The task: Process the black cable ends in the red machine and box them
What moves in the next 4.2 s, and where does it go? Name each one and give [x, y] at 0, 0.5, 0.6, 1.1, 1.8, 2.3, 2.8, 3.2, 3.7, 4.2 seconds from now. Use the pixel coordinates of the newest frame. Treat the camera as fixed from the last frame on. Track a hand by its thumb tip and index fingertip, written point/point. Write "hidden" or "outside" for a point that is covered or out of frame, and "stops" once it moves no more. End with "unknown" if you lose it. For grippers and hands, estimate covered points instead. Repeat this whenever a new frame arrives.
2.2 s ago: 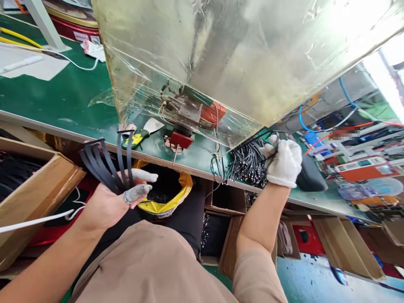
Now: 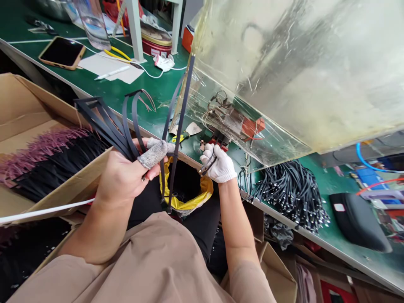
bundle of black cables with pink wire ends: [117, 133] [122, 135] [128, 137] [154, 130] [198, 135] [209, 150] [205, 150] [205, 149] [165, 164] hidden
pair of black cables: [210, 160] [211, 161] [211, 161] hidden hidden hidden hidden hidden [198, 168] hidden
pair of black cables: [175, 130] [176, 140] [180, 140] [211, 161] [319, 197] [327, 196] [335, 194] [305, 193] [299, 178] [209, 167]
left hand: [169, 149]/[157, 147] [175, 149]/[164, 147] [182, 152]/[172, 151] [192, 149]/[184, 160] [217, 156]/[206, 154] [217, 169]/[210, 176] [216, 165]/[209, 176] [217, 166]/[208, 178] [195, 178]/[187, 194] unknown
right hand: [214, 144]/[213, 146] [215, 144]/[214, 144] [215, 145]/[209, 147] [206, 184]/[201, 187] [290, 209]/[279, 200] [284, 207]/[276, 197] [282, 209]/[273, 197] [273, 205]/[267, 192] [251, 199]/[244, 190] [203, 182]/[198, 181]

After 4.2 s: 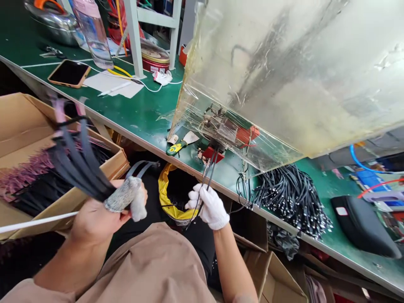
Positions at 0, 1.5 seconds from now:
pair of black cables: [207, 175] [211, 166]
right hand: [201, 190]/[196, 189] [198, 180]/[178, 190]

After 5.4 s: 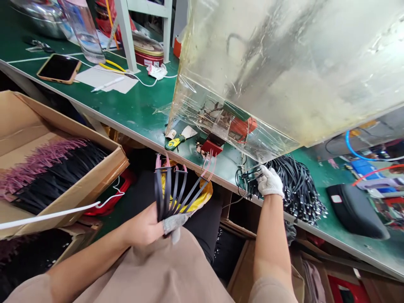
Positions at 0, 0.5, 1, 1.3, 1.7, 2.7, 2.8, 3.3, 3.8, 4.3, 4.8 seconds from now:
bundle of black cables with pink wire ends: [170, 192] [141, 88] [145, 115] stops
scraper with yellow-green handle: [181, 139] [181, 139] [181, 139] [181, 139] [181, 139] [181, 139] [181, 139] [175, 141] [198, 149] [208, 131] [188, 146]
pair of black cables: [252, 174] [263, 179] [253, 179] [216, 167] [218, 156] [284, 202] [293, 208] [276, 178] [299, 187] [301, 194] [292, 194]
left hand: [185, 215]/[176, 233] [150, 116]/[154, 121] [185, 141]/[185, 135] [212, 182]/[213, 166] [210, 175]/[206, 172] [179, 142]/[181, 138] [180, 149]/[182, 143] [168, 152]/[168, 144] [182, 160]/[186, 151] [201, 136]/[205, 131] [177, 152]/[181, 144]
right hand: [258, 165]/[267, 168] [270, 167]/[275, 163] [248, 183]/[253, 177] [204, 182]/[205, 174] [205, 181]/[200, 181] unknown

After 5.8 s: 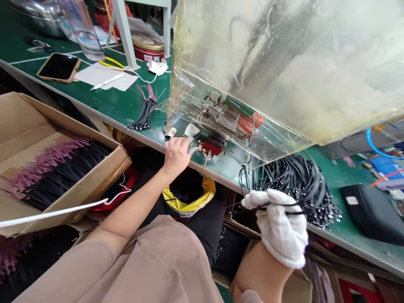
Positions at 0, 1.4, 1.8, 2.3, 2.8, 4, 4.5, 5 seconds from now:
pair of black cables: [287, 208] [208, 164] [209, 161] [207, 163] [205, 161] [209, 153] [204, 158] hidden
pair of black cables: hidden hidden hidden hidden hidden [291, 178] [292, 183] [210, 169]
left hand: [188, 149]/[191, 143] [182, 164]/[187, 164] [183, 168]/[185, 169] unknown
right hand: [274, 205]/[272, 192] [210, 145]/[207, 143] [212, 142]/[208, 136] [206, 141]/[205, 136] [242, 175]/[241, 168] [308, 165]/[308, 164] [279, 185]/[278, 176] [203, 179]/[200, 177]

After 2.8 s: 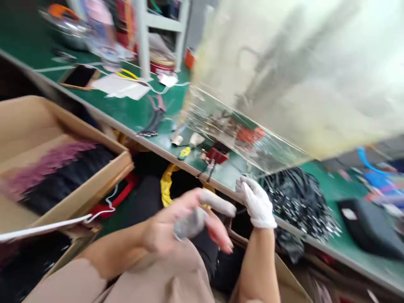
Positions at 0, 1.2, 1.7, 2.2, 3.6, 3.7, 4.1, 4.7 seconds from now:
pair of black cables: [209, 171] [213, 163] [210, 167] hidden [181, 197] [183, 206] [187, 210] [178, 191]
pair of black cables: hidden [294, 192] [295, 197] [213, 178] [212, 165] stops
right hand: [245, 186]/[243, 180] [309, 179]/[310, 179] [283, 198]/[282, 189] [208, 188]/[204, 187] [200, 181]/[182, 190] [199, 182]/[192, 184] [203, 181]/[200, 185] [194, 196]/[194, 194]

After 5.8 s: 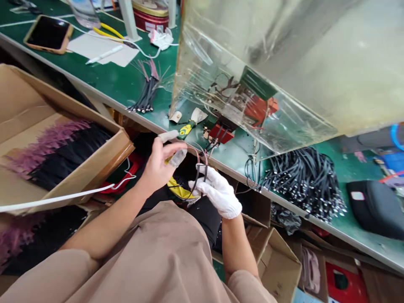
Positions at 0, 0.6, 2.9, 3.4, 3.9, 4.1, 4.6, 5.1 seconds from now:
pair of black cables: [201, 171] [178, 155] [22, 109] [11, 112] [17, 129] [55, 138] [163, 187] [132, 166]
pair of black cables: [215, 143] [215, 143] [139, 124] [131, 123] [132, 126] [146, 145] [181, 187] [162, 159]
pair of black cables: hidden hidden [212, 159] [211, 149] [213, 149] [212, 149] [209, 143] [209, 143]
left hand: [186, 155]/[177, 140] [198, 176]/[199, 176] [135, 156]/[140, 182] [121, 149]/[134, 177] [120, 164]/[132, 190] [131, 177]/[125, 208] [178, 205]/[170, 221] [165, 186]/[170, 194]
right hand: [197, 183]/[195, 168] [276, 154]/[274, 155] [209, 156]/[204, 157] [215, 131]/[212, 127] [214, 128]/[214, 126] [215, 131]/[207, 132] [196, 160]/[195, 163] [203, 177]/[208, 180]

